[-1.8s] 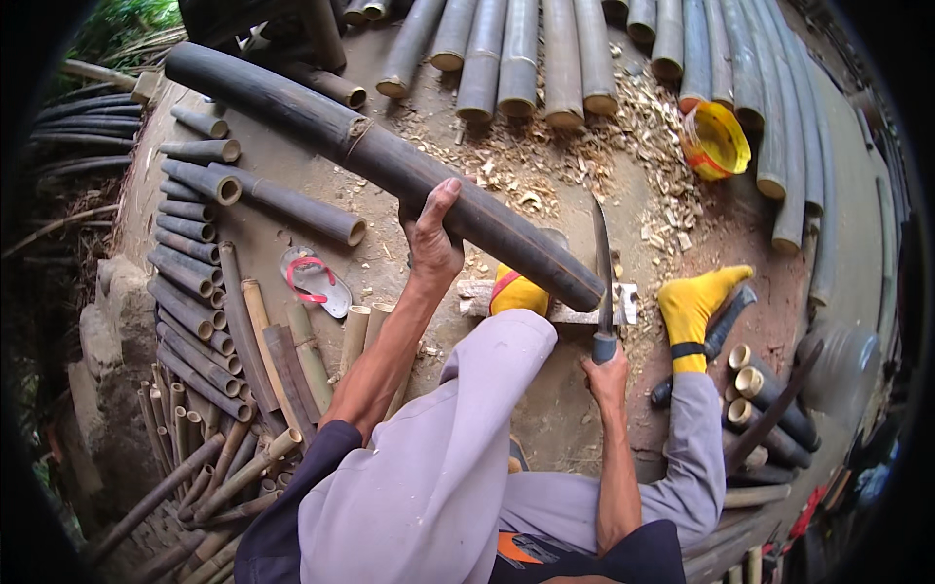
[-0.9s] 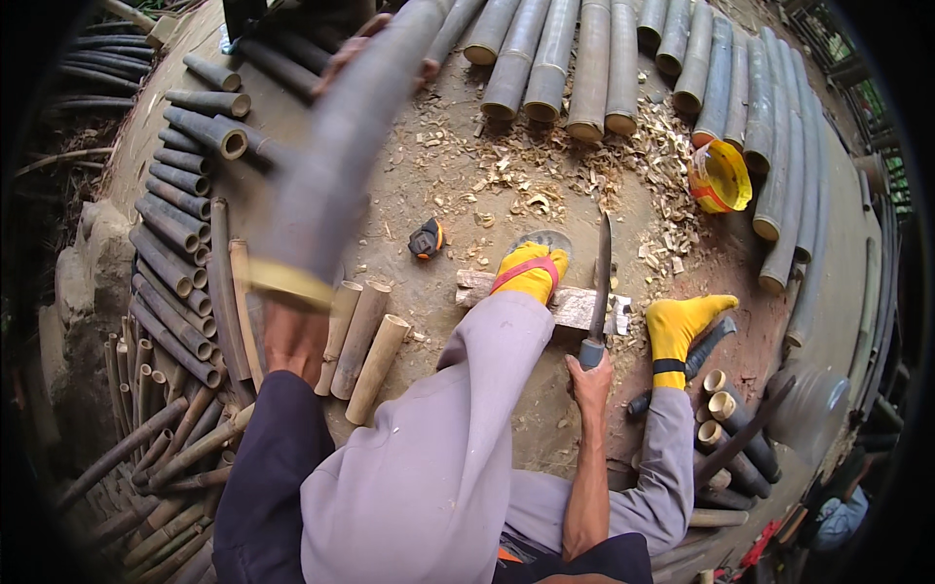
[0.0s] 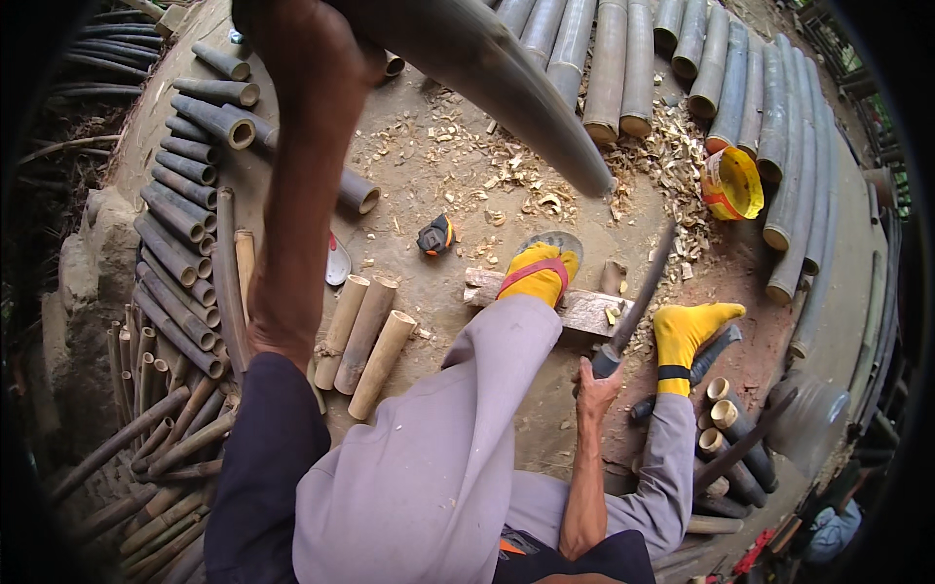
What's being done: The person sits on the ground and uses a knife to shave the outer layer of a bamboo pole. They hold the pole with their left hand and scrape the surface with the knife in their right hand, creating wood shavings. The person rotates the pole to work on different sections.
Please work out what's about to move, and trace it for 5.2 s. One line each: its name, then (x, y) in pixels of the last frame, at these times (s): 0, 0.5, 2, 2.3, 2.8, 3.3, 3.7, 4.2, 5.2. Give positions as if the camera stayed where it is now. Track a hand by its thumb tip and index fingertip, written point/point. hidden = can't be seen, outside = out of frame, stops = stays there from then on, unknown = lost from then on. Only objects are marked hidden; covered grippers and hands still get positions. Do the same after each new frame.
dark bamboo pole: (453, 36) (509, 179) (547, 222) (551, 226) (540, 212) (506, 212) (493, 223) (496, 198) (513, 222)
long knife with grey handle: (640, 304) (623, 296) (597, 293) (594, 291) (585, 297) (593, 294) (591, 294) (590, 295) (658, 302)
left hand: outside (484, 120)/(480, 85) (520, 200)/(545, 114) (511, 213)/(555, 115) (537, 180)/(530, 105) (493, 171)/(492, 109) (453, 202)/(482, 111) (476, 139)/(470, 83) (462, 196)/(500, 101)
right hand: (586, 356)/(603, 355) (586, 363)/(607, 359) (573, 364)/(592, 357) (573, 361)/(590, 356) (565, 367)/(582, 360) (574, 360)/(590, 355) (570, 364)/(584, 355) (572, 369)/(586, 361) (594, 360)/(616, 355)

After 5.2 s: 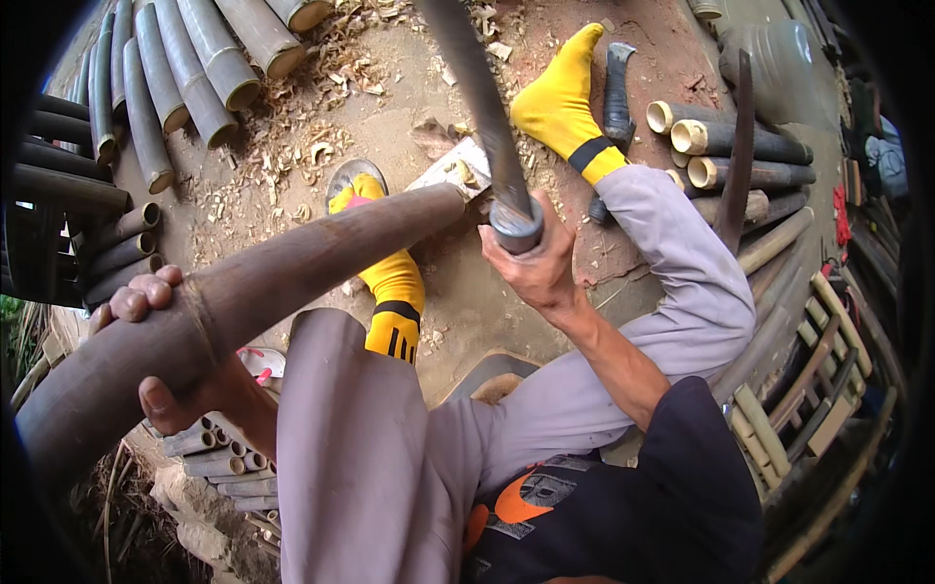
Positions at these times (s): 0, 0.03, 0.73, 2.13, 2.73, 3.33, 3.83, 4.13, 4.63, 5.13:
dark bamboo pole: (207, 315) (206, 317) (191, 310) (215, 310) (236, 277) (216, 272) (224, 292) (227, 285) (212, 268) (218, 298)
long knife with grey handle: (489, 117) (502, 116) (446, 154) (486, 118) (472, 197) (457, 160) (460, 144) stops
left hand: (148, 395)/(103, 299) (152, 397)/(106, 300) (118, 356)/(104, 289) (161, 396)/(102, 303) (166, 394)/(93, 289) (130, 324)/(106, 249) (148, 372)/(105, 293) (156, 378)/(98, 288) (116, 337)/(101, 263) (133, 354)/(104, 285)

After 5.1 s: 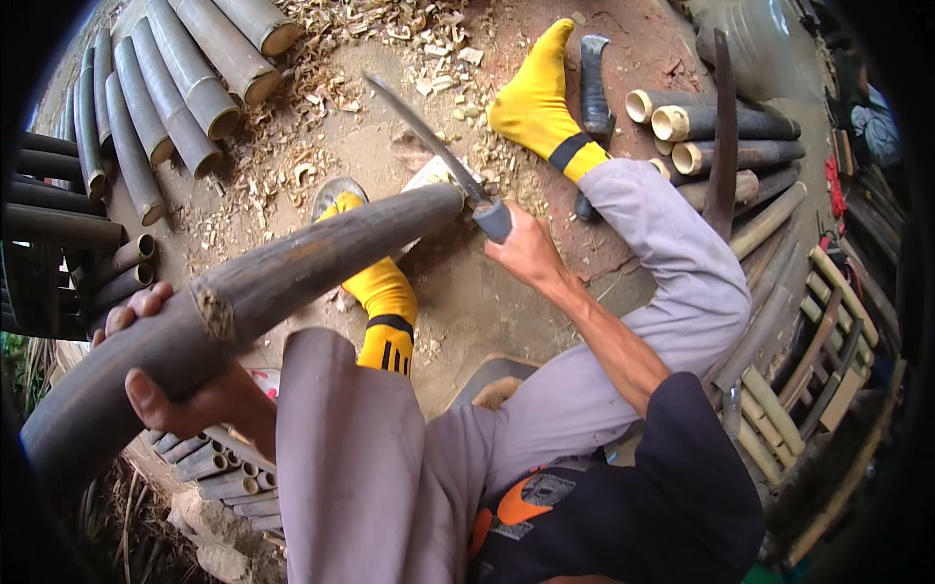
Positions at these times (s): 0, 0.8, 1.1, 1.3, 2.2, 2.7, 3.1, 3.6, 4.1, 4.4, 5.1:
dark bamboo pole: (219, 310) (201, 253) (114, 283) (126, 285) (170, 430) (175, 434) (179, 415) (187, 373) (229, 207) (96, 240) (321, 228)
long knife with grey handle: (446, 155) (465, 156) (461, 148) (437, 123) (353, 76) (359, 180) (410, 42) (370, 186) (439, 103) (489, 101) (298, 240)
left hand: (140, 364)/(110, 300) (211, 232)/(218, 228) (100, 311)/(95, 267) (71, 459)/(43, 385) outside/(162, 549) outside/(172, 561) outside/(173, 556) outside/(174, 561) (241, 209)/(190, 192) (85, 230)/(76, 195) (287, 265)/(332, 248)
right hand: (493, 228)/(502, 206) (494, 236)/(502, 218) (495, 230)/(510, 213) (472, 230)/(491, 204) (343, 323)/(355, 245) (345, 291)/(372, 217) (361, 302)/(387, 249) (370, 276)/(390, 223) (448, 252)/(466, 229) (478, 239)/(502, 219) (400, 281)/(393, 247)

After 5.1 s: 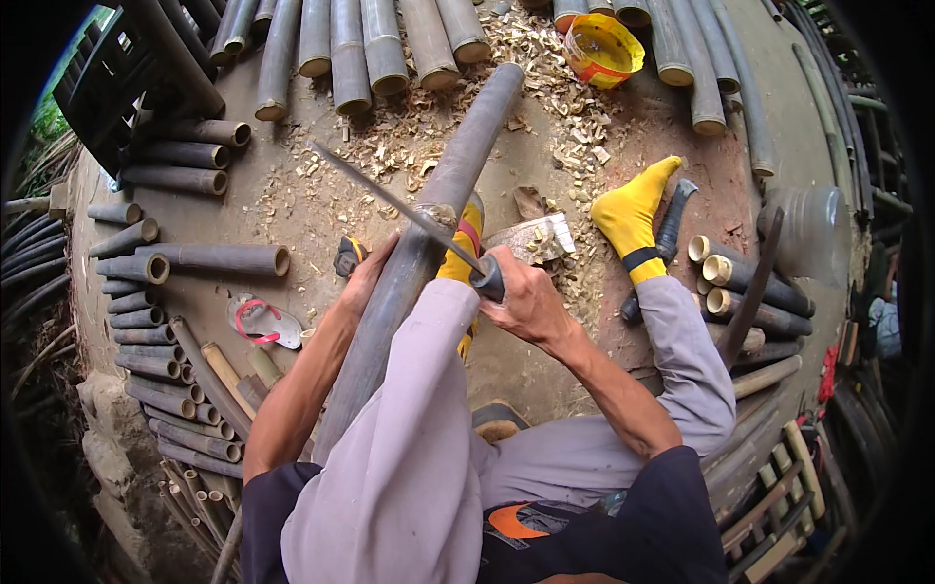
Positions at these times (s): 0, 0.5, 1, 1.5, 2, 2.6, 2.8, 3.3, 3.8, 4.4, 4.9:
long knife with grey handle: (413, 216) (409, 208) (415, 175) (389, 216) (386, 224) (371, 249) (428, 170) (403, 206) (381, 245) (366, 268) (438, 164)
left hand: (390, 231)/(430, 240) (385, 226)/(427, 234) (381, 231)/(421, 234) (375, 240)/(419, 240) (378, 248)/(417, 250) (374, 255)/(412, 258) (384, 258)/(417, 264) (379, 259)/(412, 260) (381, 263)/(411, 267) (388, 264)/(422, 272) (387, 265)/(422, 273)
right hand: (480, 294)/(491, 264) (471, 268)/(478, 242) (478, 246)/(482, 225) (469, 245)/(477, 231) (465, 261)/(464, 244) (455, 268)/(460, 253) (477, 248)/(478, 233) (471, 250)/(477, 239) (467, 259)/(469, 248) (464, 293)/(457, 276) (477, 255)/(478, 241)

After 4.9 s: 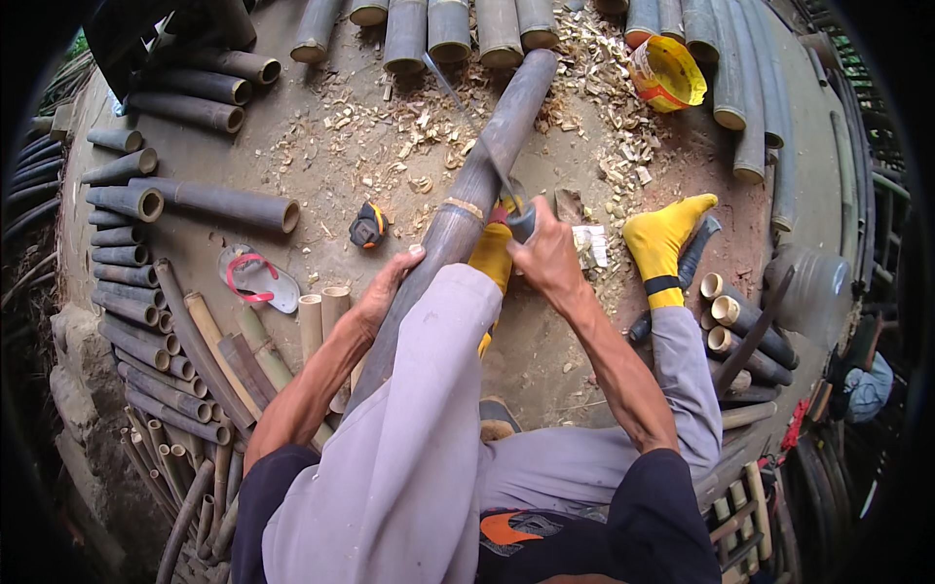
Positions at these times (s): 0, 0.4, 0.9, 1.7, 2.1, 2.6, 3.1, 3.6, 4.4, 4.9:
long knife with grey handle: (485, 149) (413, 219) (497, 143) (408, 242) (488, 140) (398, 246) (453, 198) (472, 181) (403, 249) (429, 190)
left hand: (416, 247)/(447, 260) (414, 246)/(442, 262) (410, 244)/(446, 254) (405, 253)/(437, 258) (418, 246)/(448, 265) (412, 253)/(436, 268) (412, 264)/(441, 274) (408, 265)/(439, 270) (404, 260)/(435, 265) (401, 252)/(438, 263)
right hand: (507, 251)/(512, 237) (494, 275)/(499, 260) (507, 244)/(515, 232) (493, 267)/(502, 254) (520, 240)/(524, 227) (498, 269)/(504, 254) (509, 251)/(514, 236) (505, 246)/(511, 234) (496, 275)/(495, 261) (498, 266)/(502, 247)

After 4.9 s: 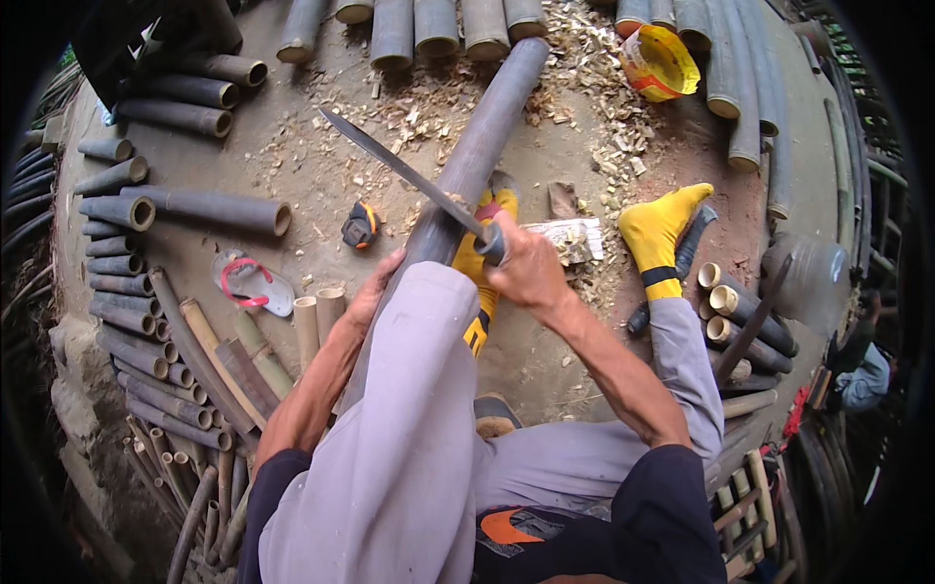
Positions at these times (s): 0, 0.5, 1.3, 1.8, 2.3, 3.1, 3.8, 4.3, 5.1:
dark bamboo pole: (449, 209) (451, 205) (301, 176) (272, 147) (272, 147) (272, 147) (272, 147) hidden hidden
long knife with grey handle: (424, 185) (435, 222) (657, 186) (617, 208) (608, 222) (631, 231) (616, 229) (568, 233) (561, 231)
dark bamboo pole: (199, 206) (199, 206) (199, 206) (199, 206) (193, 204) (328, 173) (322, 104) (389, 154) (490, 161)
left hand: (396, 249)/(435, 260) (400, 257)/(435, 261) (343, 245)/(331, 220) (287, 168)/(263, 178) (247, 221)/(261, 210) (331, 181)/(336, 198) (381, 102)/(348, 83) (450, 165)/(378, 106) (569, 182)/(503, 102)
right hand: (496, 261)/(500, 242) (509, 241)/(512, 228) (611, 273)/(623, 267) (586, 298)/(600, 289) (571, 310)/(584, 302) (586, 311)/(599, 303) (584, 307)/(603, 297) (548, 304)/(566, 294) (543, 301)/(556, 294)

